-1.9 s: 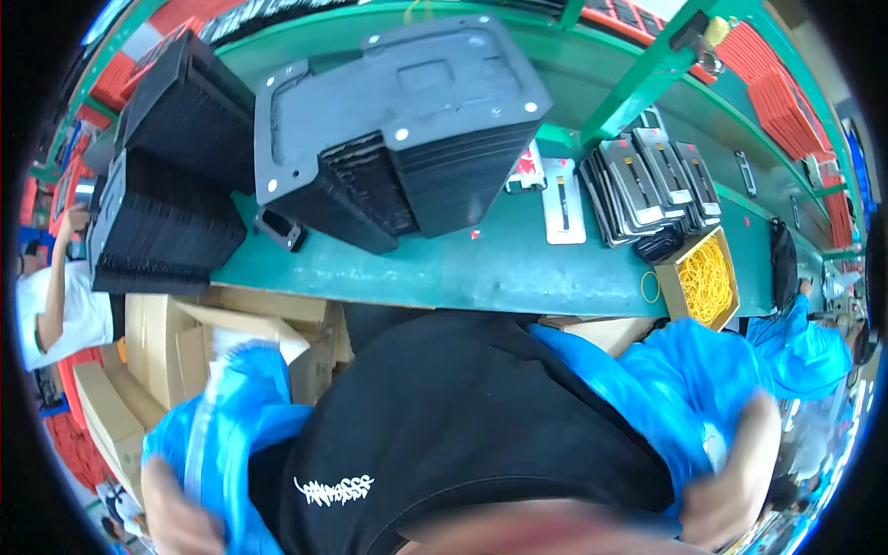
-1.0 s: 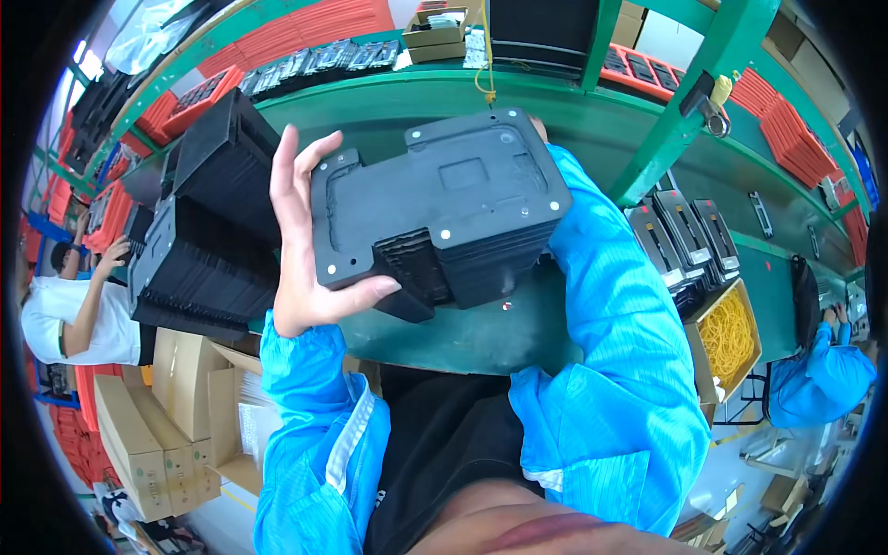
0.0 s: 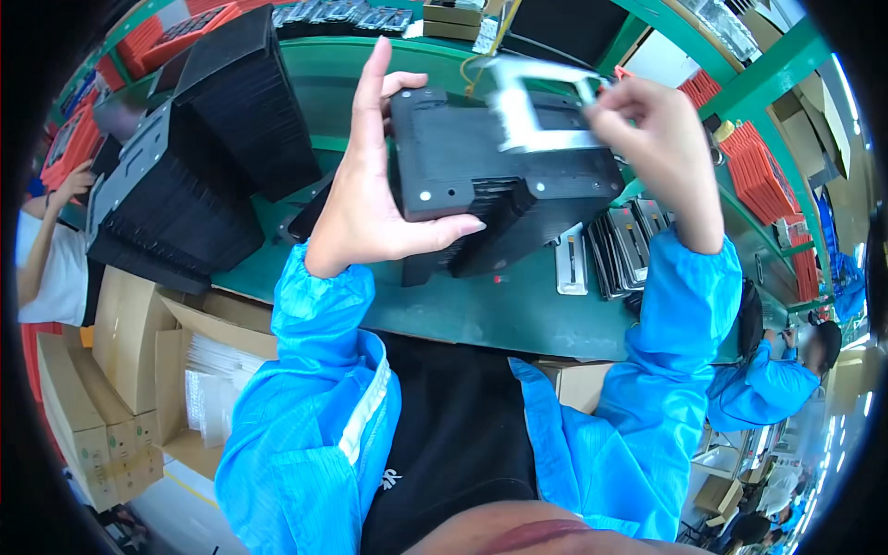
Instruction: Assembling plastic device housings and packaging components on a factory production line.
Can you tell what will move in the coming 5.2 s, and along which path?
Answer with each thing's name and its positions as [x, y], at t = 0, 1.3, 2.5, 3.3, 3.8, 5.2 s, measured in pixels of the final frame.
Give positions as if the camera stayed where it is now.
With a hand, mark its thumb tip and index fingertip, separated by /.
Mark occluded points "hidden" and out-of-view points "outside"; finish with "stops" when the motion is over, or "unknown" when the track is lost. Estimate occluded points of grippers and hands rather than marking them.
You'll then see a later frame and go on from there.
silver phone mid-frame: [544, 105] [516, 117] [516, 117] [516, 117] [516, 117] hidden
phone screen panel: [570, 261] [577, 252] [530, 324] [493, 263] [504, 64] [525, 110]
left hand: [469, 223]/[380, 44] [435, 240]/[421, 221] [514, 355]/[529, 303] [423, 276]/[486, 263] [493, 108]/[476, 3] [503, 142]/[540, 37]
right hand: [602, 110]/[603, 115] [554, 288]/[575, 268] [551, 316]/[546, 309] [545, 305]/[528, 272] [652, 146]/[646, 121] [587, 141]/[593, 79]

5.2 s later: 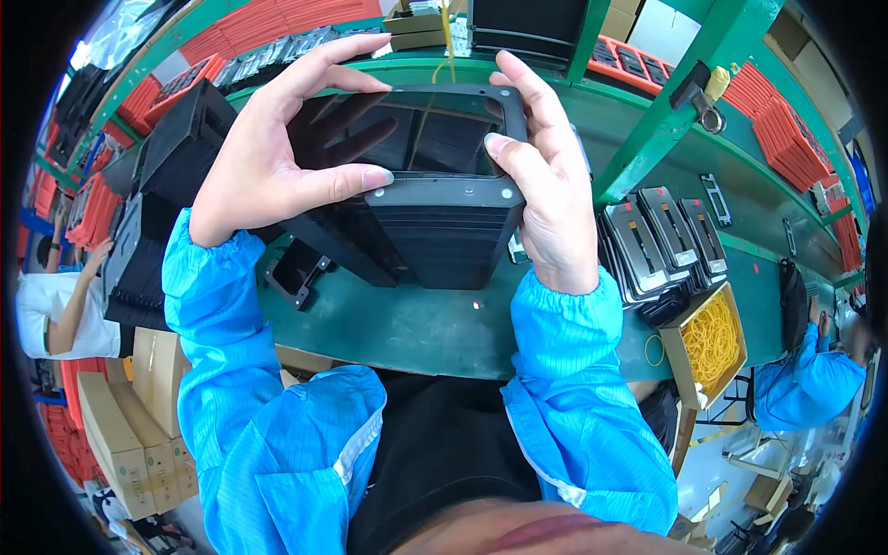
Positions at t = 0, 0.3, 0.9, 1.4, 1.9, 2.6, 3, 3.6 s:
black plastic fixture tray: [409, 146] [409, 146] [409, 146] [409, 146] [409, 146] [348, 100] [302, 238] [296, 291]
phone screen panel: [402, 133] [403, 139] [395, 163] [382, 164] [382, 164] [319, 215] [304, 228] hidden
thin pick tool on yellow rubber-band cord: hidden hidden hidden hidden [405, 256] [597, 208] [626, 115] hidden
left hand: [380, 180]/[390, 41] [377, 187]/[391, 47] [280, 197]/[311, 130] [277, 230]/[305, 151] [297, 252]/[316, 175] [254, 164]/[277, 131] [297, 273]/[277, 247] [312, 299]/[288, 263]
right hand: [501, 146]/[501, 61] [501, 151]/[497, 64] [516, 128]/[484, 65] [491, 98]/[478, 87] [420, 273]/[423, 237] [557, 216]/[587, 204] [614, 114]/[638, 116] [537, 101]/[533, 91]

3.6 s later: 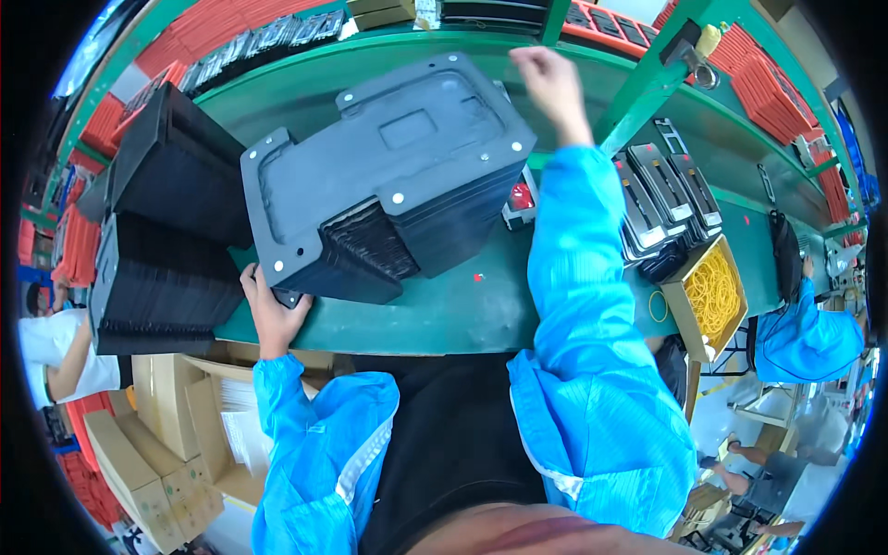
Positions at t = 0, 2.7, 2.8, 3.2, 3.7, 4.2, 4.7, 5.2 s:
silver phone mid-frame: hidden [320, 163] [313, 171] [370, 144] stops
phone screen panel: [635, 204] hidden hidden hidden [621, 191] [535, 255] [475, 314] [449, 281]
right hand: [513, 65]/[507, 55] [280, 225]/[336, 212] [291, 224]/[342, 210] [602, 197]/[600, 185] [618, 232]/[630, 207] [548, 329]/[546, 301] [533, 282]/[532, 276] [552, 253]/[538, 221]

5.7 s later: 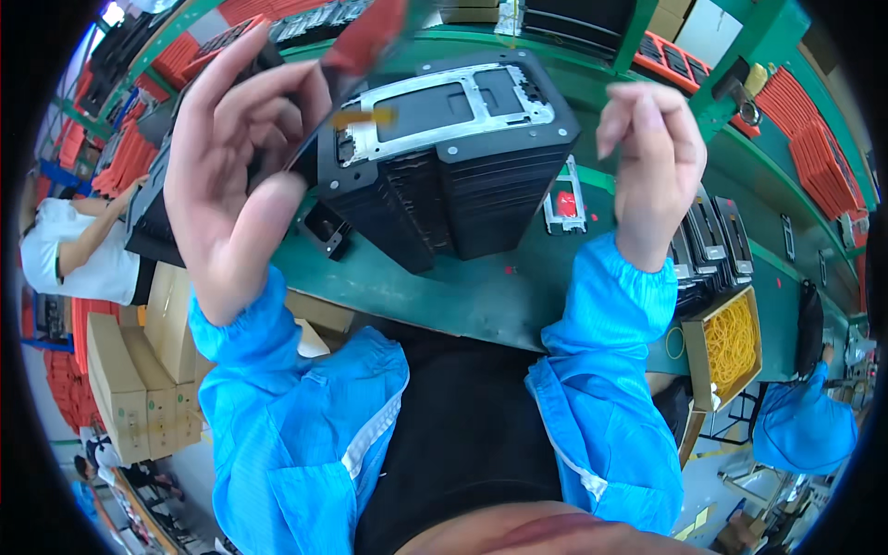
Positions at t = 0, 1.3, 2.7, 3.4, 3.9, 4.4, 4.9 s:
black plastic fixture tray: [444, 118] [444, 118] [444, 118] [444, 118] [310, 139] [317, 233] [330, 221]
phone screen panel: [347, 76] [443, 102] [440, 117] [440, 117] [353, 189] [315, 228] [327, 215]
thin pick tool on yellow rubber-band cord: hidden hidden hidden [430, 225] [697, 137] [604, 102] hidden
left hand: [234, 178]/[265, 45] [427, 141]/[414, 23] [325, 154]/[354, 94] [371, 209]/[369, 107] [294, 156]/[292, 134] [331, 252]/[309, 213] [324, 238]/[279, 112]
right hand: [630, 110]/[599, 77] [536, 104]/[534, 32] [516, 70]/[517, 48] [417, 240]/[397, 220] [723, 131]/[674, 84] [590, 97]/[593, 67] [579, 172]/[581, 164]

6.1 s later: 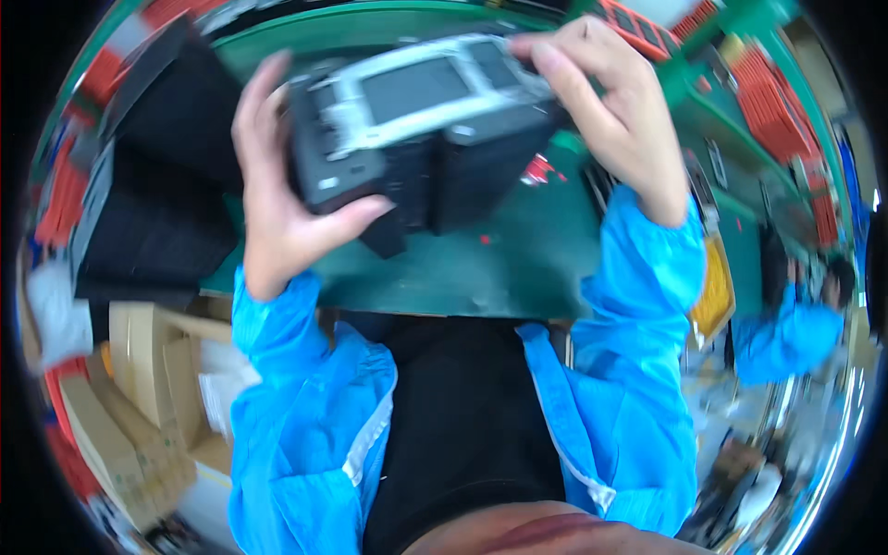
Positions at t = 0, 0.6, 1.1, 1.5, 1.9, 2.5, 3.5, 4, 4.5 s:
silver phone mid-frame: [423, 90] [441, 69] [441, 69] [441, 69] [441, 69] [441, 69] hidden hidden hidden
phone screen panel: hidden [646, 189] [512, 267] [483, 281] [459, 253] [528, 80] [457, 59] [445, 71] [431, 77]
left hand: [392, 204]/[324, 81] [398, 229]/[374, 200] [522, 344]/[525, 242] [480, 321]/[475, 250] [413, 267]/[471, 242] [379, 270]/[373, 10] [444, 104]/outside [340, 106]/[361, 40] [311, 106]/[360, 62]
right hand: [544, 70]/[544, 61] [633, 211]/[635, 191] [535, 303]/[532, 283] [516, 268]/[513, 263] [560, 174]/[561, 154] [637, 180]/[603, 134] [548, 78]/outside [551, 75]/outside [546, 32]/[524, 27]

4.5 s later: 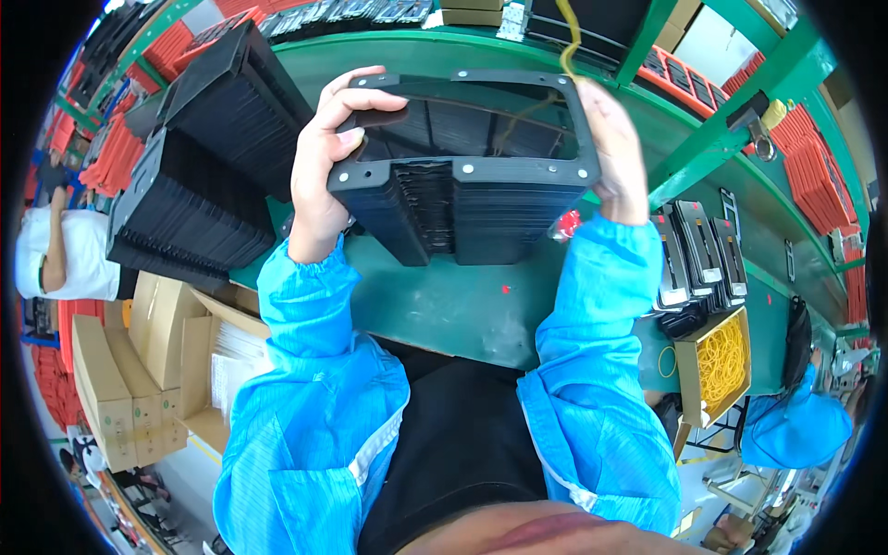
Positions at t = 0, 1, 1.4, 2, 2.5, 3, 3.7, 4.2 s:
black plastic fixture tray: [465, 130] [465, 130] [465, 130] [310, 174] hidden hidden [331, 208] hidden
silver phone mid-frame: hidden hidden hidden hidden hidden [459, 100] [528, 84] [471, 130]
phone screen panel: [465, 121] [465, 121] [465, 121] hidden hidden hidden [327, 204] hidden
thin pick tool on yellow rubber-band cord: hidden [489, 214] [515, 199] [691, 125] [370, 123] [324, 135] hidden hidden
left hand: [341, 139]/[393, 101] [398, 221]/[392, 124] [398, 219]/[393, 118] [288, 190]/[287, 170] [314, 259]/[296, 229] [301, 268]/[288, 246] [334, 246]/[298, 201] [418, 235]/[373, 126]
right hand: [581, 84]/[562, 77] [458, 306]/[495, 268] [486, 302]/[527, 265] [736, 130]/[735, 128] [543, 68]/[543, 66] [473, 107]/[472, 104] [602, 64]/[619, 55] [484, 111]/[527, 124]

